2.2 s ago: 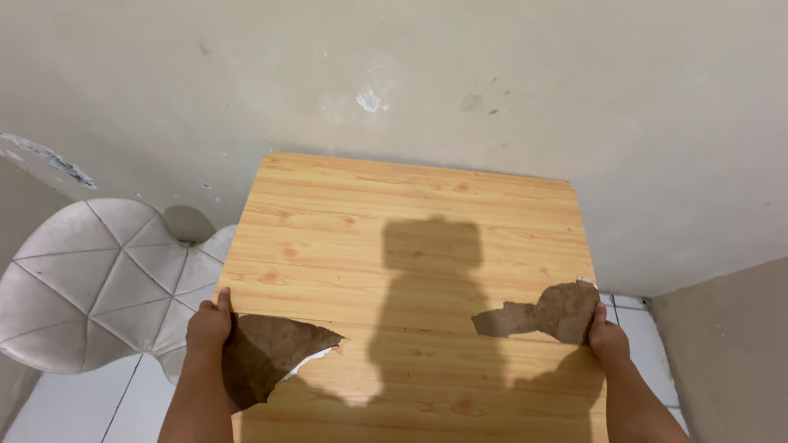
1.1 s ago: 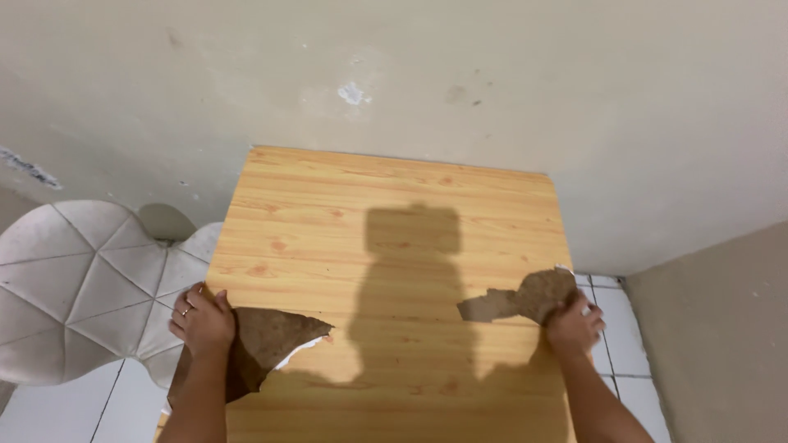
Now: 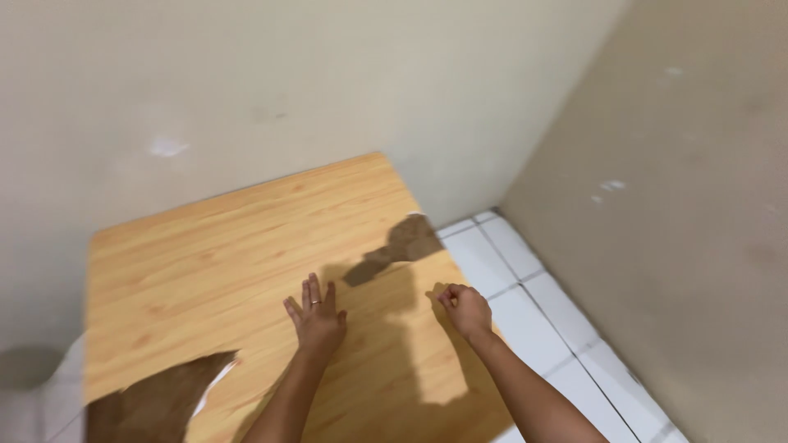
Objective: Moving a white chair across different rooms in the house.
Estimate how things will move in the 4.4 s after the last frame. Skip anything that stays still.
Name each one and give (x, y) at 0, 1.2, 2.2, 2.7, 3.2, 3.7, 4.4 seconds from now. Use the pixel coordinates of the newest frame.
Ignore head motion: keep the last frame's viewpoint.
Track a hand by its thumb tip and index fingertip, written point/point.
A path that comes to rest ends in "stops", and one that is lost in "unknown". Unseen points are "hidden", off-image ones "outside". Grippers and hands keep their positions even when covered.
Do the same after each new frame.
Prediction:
left hand: (347, 314)/(330, 282) outside outside outside outside outside outside
right hand: (442, 297)/(449, 302) outside outside outside outside outside outside

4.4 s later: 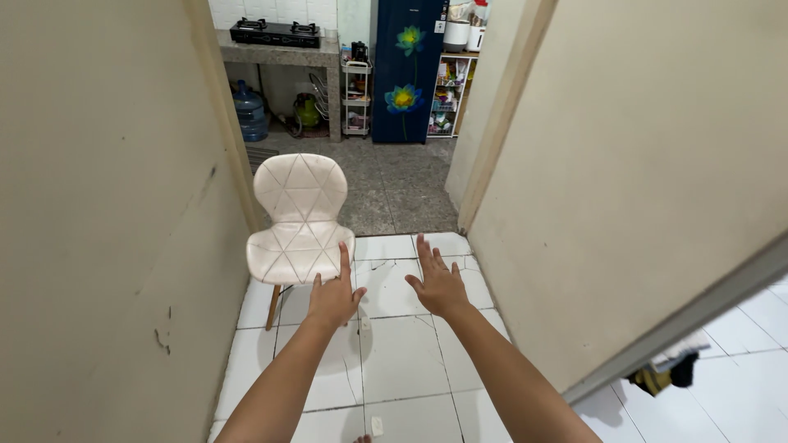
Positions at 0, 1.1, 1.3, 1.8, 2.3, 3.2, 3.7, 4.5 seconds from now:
white quilted chair with wooden legs: (302, 226) (302, 226) (302, 226) (302, 226) (302, 226) (302, 226) (302, 226) (329, 218)
left hand: (364, 291)/(339, 246) (378, 199)/(369, 187) (383, 197)/(374, 185) (373, 187)/(364, 179) (344, 199)/(331, 193) (327, 291)/(306, 290) (327, 314)/(296, 321) (325, 288)/(296, 326)
right hand: (405, 276)/(421, 239) (415, 179)/(418, 170) (420, 171)/(421, 164) (404, 164)/(402, 158) (372, 163)/(361, 153) (338, 184)/(320, 179) (332, 179)/(308, 163) (322, 163)/(304, 142)

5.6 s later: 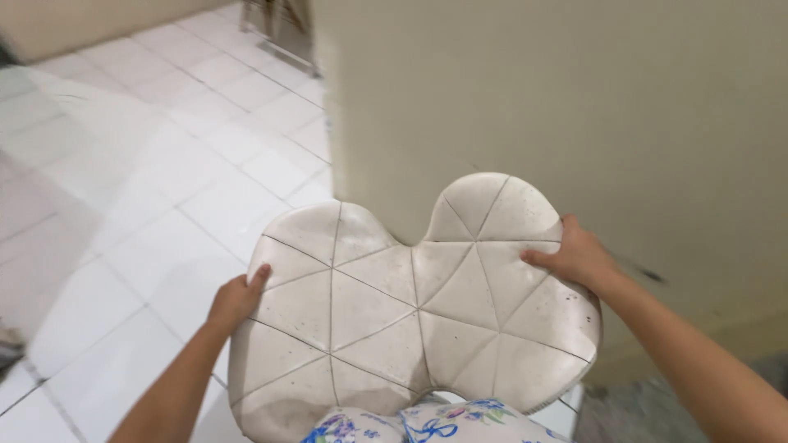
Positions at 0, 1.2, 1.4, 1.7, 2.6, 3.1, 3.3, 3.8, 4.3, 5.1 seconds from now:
white quilted chair with wooden legs: (412, 310) (246, 325) (213, 323) (147, 344) outside outside outside outside outside hidden
left hand: (267, 265)/(254, 291) (49, 414)/(76, 416) outside outside outside outside outside outside outside unknown
right hand: (524, 256)/(561, 225) (343, 220)/(367, 182) (302, 214)/(325, 175) (224, 215)/(244, 174) outside outside outside outside unknown

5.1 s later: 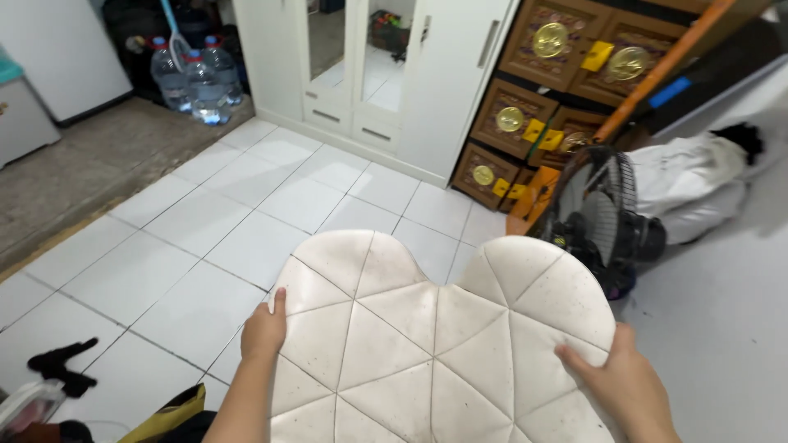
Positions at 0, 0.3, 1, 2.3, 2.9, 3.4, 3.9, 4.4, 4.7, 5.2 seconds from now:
white quilted chair with wooden legs: (435, 351) (408, 280) (300, 166) (195, 113) (144, 121) (112, 106) (75, 94) (56, 88) (32, 94) outside
left hand: (282, 290)/(270, 308) (273, 252)/(264, 271) (176, 180)/(176, 204) (79, 169)/(88, 199) (27, 187)/(38, 218) outside outside outside outside outside
right hand: (558, 347)/(607, 337) (505, 261)/(545, 250) (363, 124)/(393, 110) (226, 60)/(243, 46) (186, 73)/(202, 55) (149, 57)/(162, 41) (104, 42)/(113, 31) (83, 37)/(92, 27) (62, 44)/(72, 33) (16, 47)/(23, 34)

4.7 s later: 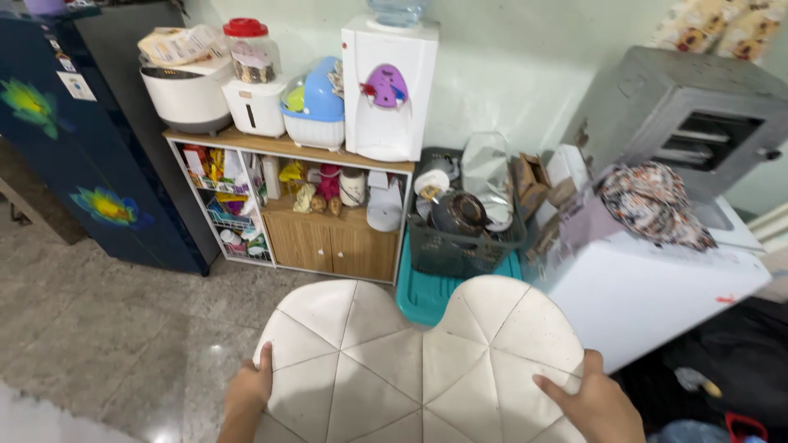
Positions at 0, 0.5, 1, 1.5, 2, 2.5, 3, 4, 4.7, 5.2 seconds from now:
white quilted chair with wooden legs: (422, 375) (391, 330) (390, 301) (382, 278) (384, 268) (385, 267) (345, 268) (230, 265) (208, 243) (156, 256)
left hand: (267, 346)/(253, 367) (238, 328)/(224, 352) (235, 333)/(220, 363) (227, 341)/(216, 376) (228, 317)/(219, 352) (231, 307)/(222, 340) (190, 328)/(188, 363) (57, 364)/(56, 401) (48, 372)/(58, 409) outside
right hand: (539, 379)/(582, 363) (490, 318)/(527, 298) (476, 266)/(498, 247) (454, 226)/(469, 211) (453, 214)/(469, 201) (454, 217)/(470, 203) (409, 211)/(423, 190) (284, 194)/(305, 174) (249, 169)/(260, 150) (209, 179)/(223, 154)

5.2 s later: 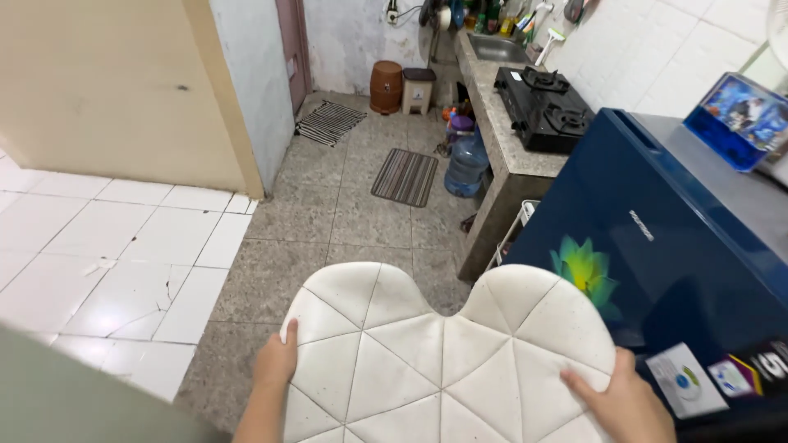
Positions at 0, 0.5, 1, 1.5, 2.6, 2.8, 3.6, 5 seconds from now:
white quilted chair with wooden legs: (442, 372) (416, 336) (380, 278) (296, 247) (157, 214) (136, 206) (26, 198) outside
left hand: (294, 326)/(281, 345) (282, 293)/(272, 313) (244, 270)/(236, 292) (155, 278)/(159, 306) (20, 304)/(41, 331) (1, 297)/(23, 325) outside outside
right hand: (566, 374)/(615, 357) (524, 331)/(573, 319) (469, 247)/(502, 229) (370, 197)/(394, 177) (202, 152)/(217, 128) (178, 144)/(191, 122) (64, 131)/(83, 110) outside

